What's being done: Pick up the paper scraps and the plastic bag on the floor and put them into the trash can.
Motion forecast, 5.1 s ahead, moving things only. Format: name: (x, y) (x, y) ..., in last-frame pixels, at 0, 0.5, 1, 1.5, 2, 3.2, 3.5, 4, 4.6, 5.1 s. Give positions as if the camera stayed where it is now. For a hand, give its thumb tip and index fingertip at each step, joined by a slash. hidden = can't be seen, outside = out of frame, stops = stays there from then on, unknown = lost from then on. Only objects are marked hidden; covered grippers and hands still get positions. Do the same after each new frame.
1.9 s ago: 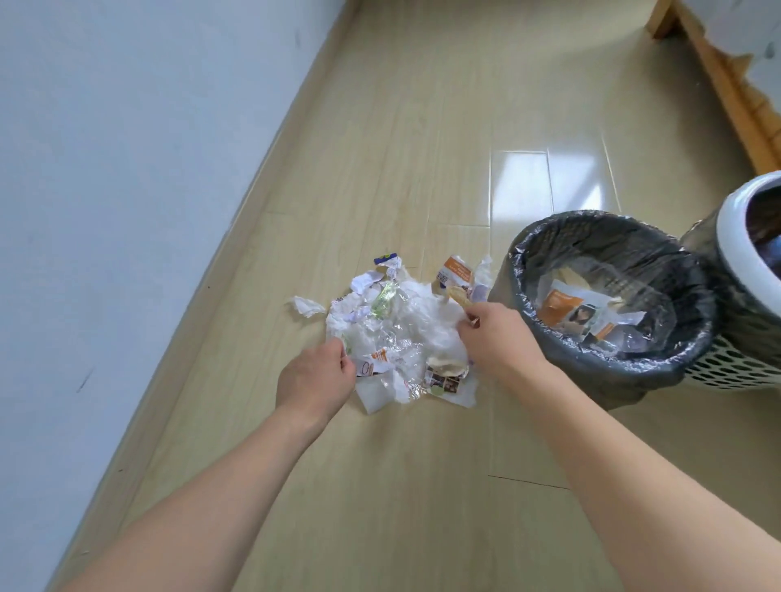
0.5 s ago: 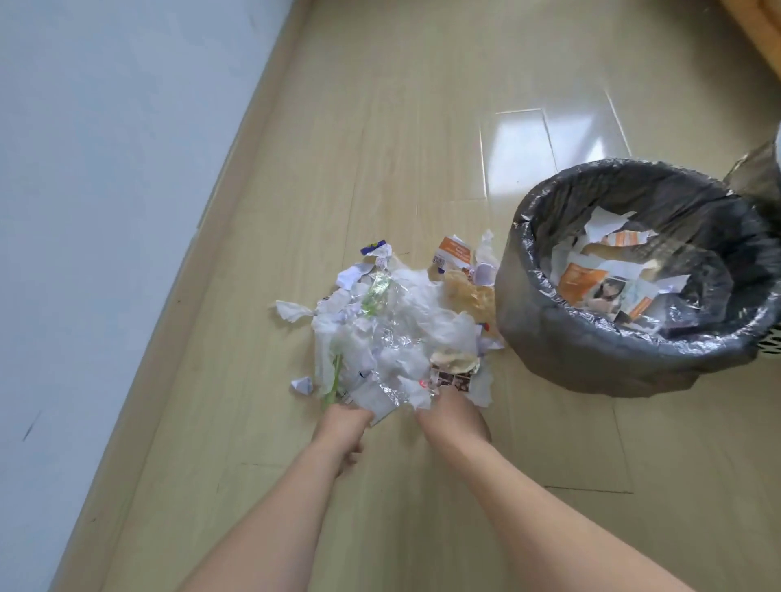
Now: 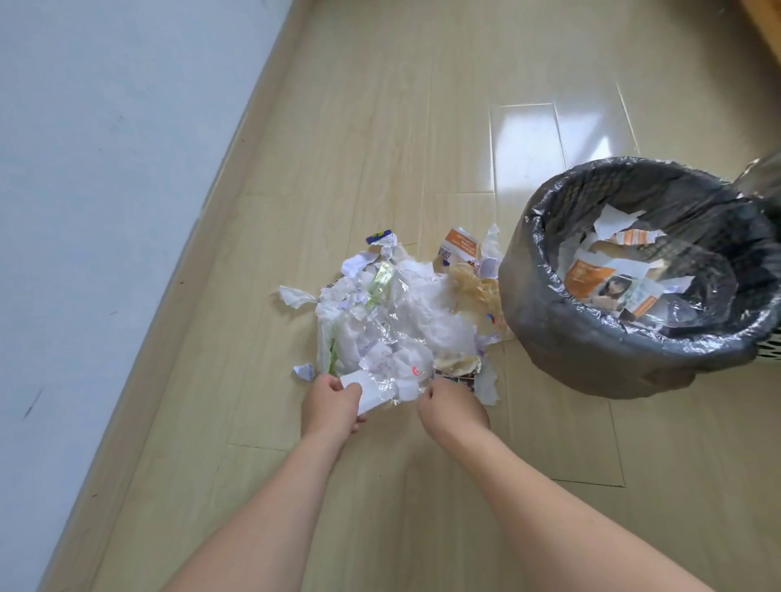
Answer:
long white paper strip: (370, 389) (355, 390) (278, 401) hidden outside (646, 266) stops
white tissue with red mark: (414, 369) (401, 374) (445, 353) outside outside (598, 295) stops
small white tissue scrap: hidden hidden hidden hidden hidden (422, 379) (413, 385) (400, 394) (387, 361) (616, 219)
crumpled yellowish paper: (456, 364) (456, 364) (456, 364) (456, 364) (456, 364) (456, 364) (456, 364) (446, 371) (444, 355) (672, 248)
left hand: (352, 392)/(344, 391) (306, 401)/(306, 396) (220, 407)/(234, 403) unknown
right hand: (438, 399)/(433, 409) (417, 405)/(409, 397) (434, 392)/(427, 401) outside outside (478, 374)/(467, 364) (471, 376)/(473, 347) (475, 368)/(459, 362) (461, 351)/(473, 354) (717, 231)/(709, 222)

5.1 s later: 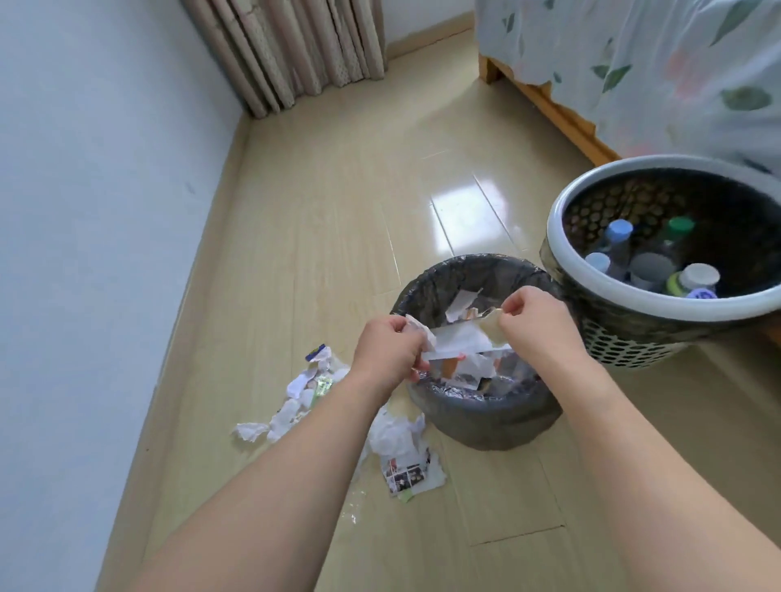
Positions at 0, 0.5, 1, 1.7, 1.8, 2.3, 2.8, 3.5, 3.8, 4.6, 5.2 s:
crumpled yellowish paper: (492, 325) (499, 377) stops
leaflet scrap with photos: (405, 475) (405, 475) (405, 475) (398, 478) (393, 479) (351, 430) (436, 312) (465, 355) stops
small lavender paper scrap: (423, 421) (423, 421) (423, 421) (420, 428) (423, 430) (401, 433) hidden hidden hidden hidden hidden
white embossed tissue: (393, 436) (393, 436) (393, 436) (393, 436) (393, 436) (393, 436) (393, 436) (393, 436) (412, 465) (392, 440) (476, 310)
left hand: (417, 341)/(426, 343) (351, 411)/(363, 408) (386, 482)/(394, 467) (368, 493)/(378, 485) (365, 497)/(372, 491) (313, 454)/(313, 465) (405, 324)/(412, 332) (388, 504)/(384, 510) (404, 503)/(399, 508) (337, 482)/(328, 487) (399, 322)/(395, 333)
right hand: (507, 310)/(502, 304) (417, 410)/(410, 410) (413, 463)/(432, 458) (415, 455)/(419, 446) (416, 450)/(418, 447) (411, 427)/(417, 437) (527, 343)/(520, 330) (430, 484)/(421, 480) (422, 488)/(441, 470) (402, 432)/(404, 460) (499, 300)/(511, 319)

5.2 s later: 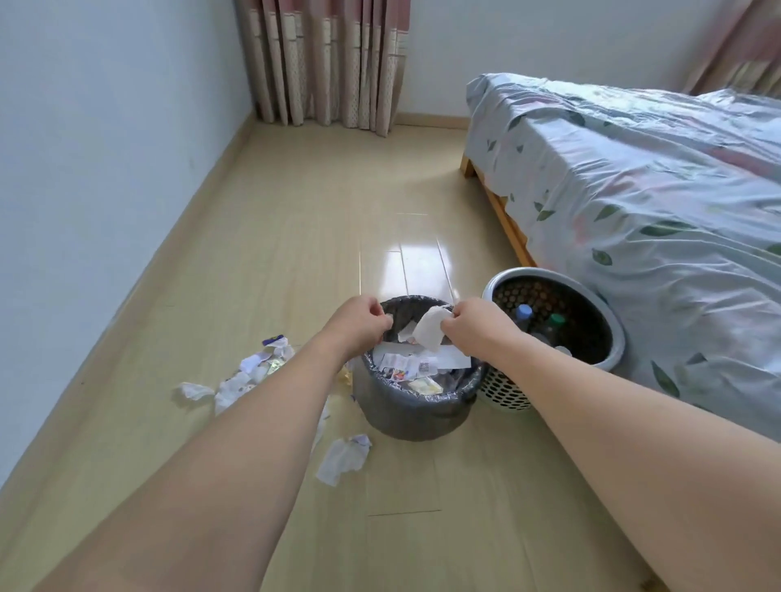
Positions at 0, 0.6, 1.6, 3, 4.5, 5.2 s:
white embossed tissue: (431, 327) hidden (418, 372) (418, 372) (418, 372) hidden
torn white tissue strip: (334, 461) (334, 461) (311, 466) hidden hidden hidden
white tissue scrap: (358, 450) (358, 450) (344, 464) (349, 457) (436, 341) hidden
twisted white tissue: (311, 441) (311, 441) (311, 441) (311, 441) (403, 332) (397, 362)
left hand: (387, 318)/(383, 324) (336, 353)/(346, 356) (302, 474)/(298, 477) (308, 454)/(312, 454) (396, 332)/(400, 332) (258, 431)/(246, 429)
right hand: (450, 320)/(453, 334) (405, 358)/(402, 355) (365, 448)/(364, 450) (366, 453)/(358, 446) (456, 340)/(448, 343) (307, 432)/(299, 436)

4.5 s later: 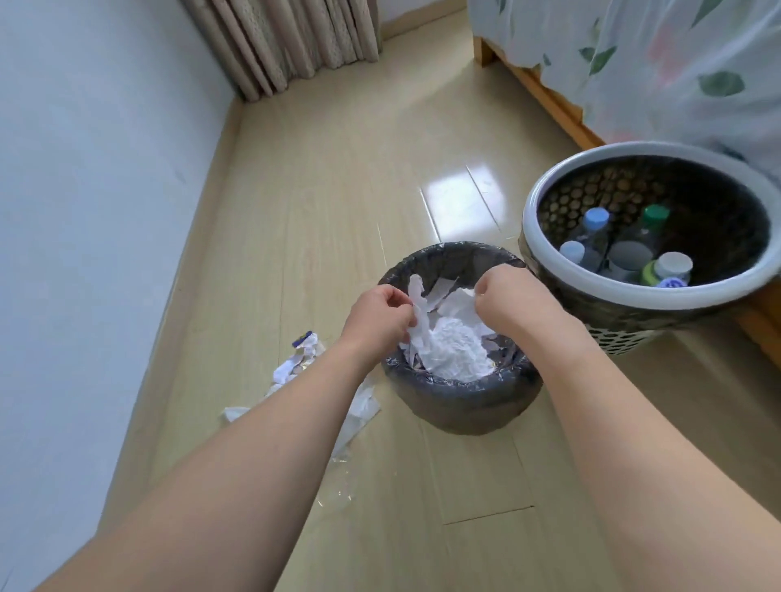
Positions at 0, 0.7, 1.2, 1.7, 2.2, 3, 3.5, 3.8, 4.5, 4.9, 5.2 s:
twisted white tissue: (417, 305) (422, 345) hidden hidden hidden hidden hidden hidden hidden hidden hidden
clear plastic bag: (336, 486) (336, 486) (332, 474) (295, 384) (276, 338) (335, 295) (438, 265) (473, 261) (431, 325) (450, 329) (450, 329)
thin white tissue scrap: hidden hidden hidden hidden hidden (267, 403) (300, 336) (336, 306) hidden hidden hidden
left hand: (404, 311)/(411, 308) (289, 458)/(280, 457) (286, 475)/(288, 469) (264, 453)/(257, 463) (280, 444)/(271, 456) (265, 398)/(263, 401) (288, 332)/(294, 341) (319, 293)/(327, 303) (309, 316)/(326, 311) (302, 356)/(320, 358) (319, 388)/(340, 389)
right hand: (493, 297)/(483, 304) (330, 460)/(324, 466) (338, 455)/(352, 460) (319, 388)/(310, 393) (307, 360)/(301, 365) (385, 302)/(371, 303) (492, 260)/(471, 260) (519, 256)/(504, 259) (460, 348)/(454, 349) (322, 346)/(320, 328) (353, 363)/(353, 346)

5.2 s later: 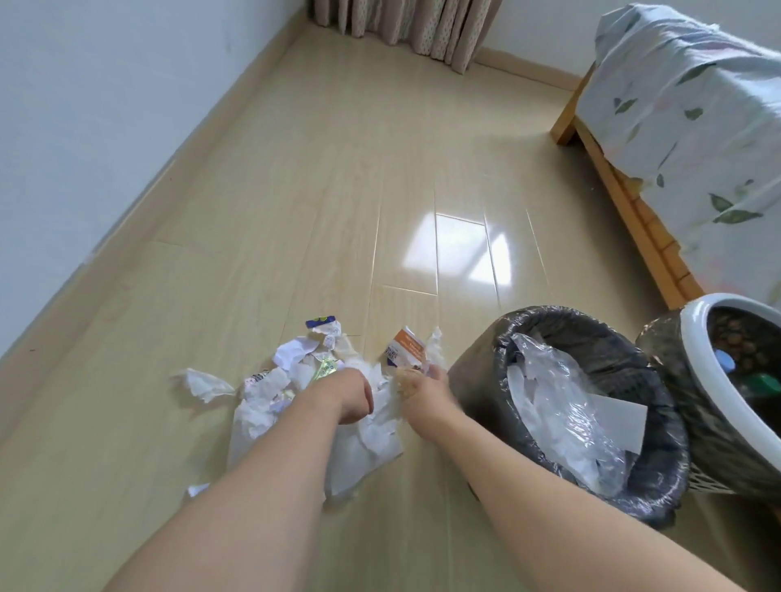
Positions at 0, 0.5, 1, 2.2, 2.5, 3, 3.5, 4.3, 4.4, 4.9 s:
crumpled brown paper: (406, 381) (403, 376) (438, 382) (615, 391) (592, 401) (587, 409) stops
crumpled white tissue piece: (376, 385) (371, 381) (355, 357) (586, 389) hidden hidden hidden hidden hidden hidden
large white tissue sheet: (362, 448) (362, 448) (362, 448) (362, 448) (362, 448) (362, 448) (362, 448) (344, 427) (346, 423) (549, 326)
tiny white paper scrap: hidden hidden hidden hidden hidden hidden hidden (284, 393) (275, 384) (481, 295)
left hand: (350, 403)/(371, 413) (344, 385)/(346, 400) (330, 348)/(336, 357) (571, 378)/(576, 379) (540, 432)/(535, 428) (469, 315)/(489, 322) (304, 424)/(312, 420) (283, 386)/(288, 393) (274, 380)/(279, 382) (483, 295)/(489, 302)
right hand: (413, 394)/(409, 369) (415, 398)/(403, 385) (453, 347)/(448, 311) (610, 394)/(609, 397) (592, 439)/(568, 422) (590, 348)/(551, 335) (386, 445)/(384, 416) (378, 399)/(381, 423) (372, 385)/(373, 405) (595, 289)/(561, 285)

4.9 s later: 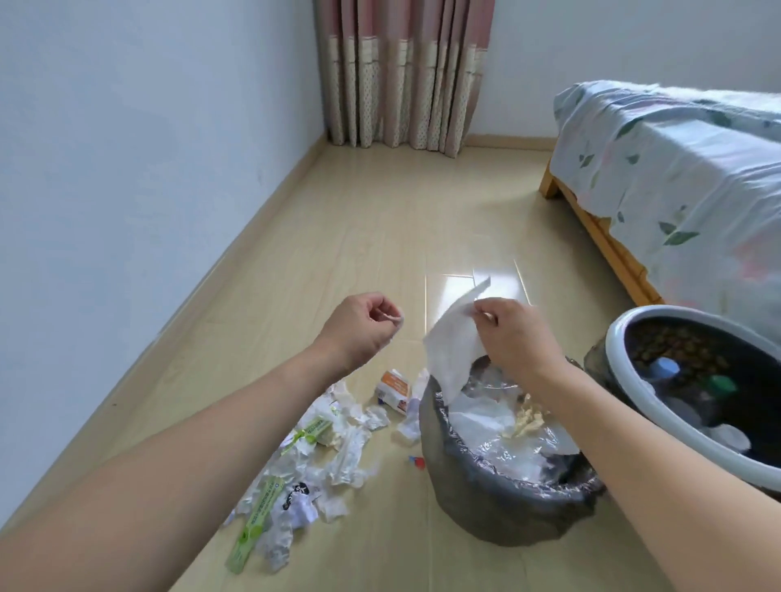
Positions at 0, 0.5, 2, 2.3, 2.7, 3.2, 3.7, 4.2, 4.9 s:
large white tissue sheet: (454, 339) (531, 418) stops
crumpled lavender paper: (300, 510) hidden (300, 526) (291, 478) (355, 361) (476, 417) stops
small white paper scrap: hidden hidden (360, 479) (351, 463) (422, 356) hidden hidden hidden hidden
long green wrapper: (255, 524) (255, 524) (255, 524) (255, 524) (255, 524) (255, 524) (255, 524) (263, 494) (237, 531)
crumpled white paper ball: (276, 548) (276, 548) (276, 548) (276, 548) (276, 548) (276, 548) (276, 548) (270, 550) (273, 476)
small torn white tissue: (331, 504) (331, 504) (331, 504) (331, 504) (331, 504) (331, 504) (331, 504) (327, 504) (315, 477)
left hand: (398, 320)/(399, 324) (482, 414)/(486, 415) (282, 508)/(288, 504) (271, 470)/(287, 462) (335, 360)/(340, 352) (486, 383)/(500, 393) (350, 376)/(356, 371) (262, 552)/(266, 530) (259, 485)/(260, 481)
right hand: (483, 308)/(465, 309) (563, 434)/(551, 423) (381, 479)/(375, 479) (372, 467)/(367, 476) (445, 351)/(437, 362) (535, 384)/(526, 379) (439, 368)/(424, 359) (336, 516)/(335, 514) (323, 484)/(327, 486)

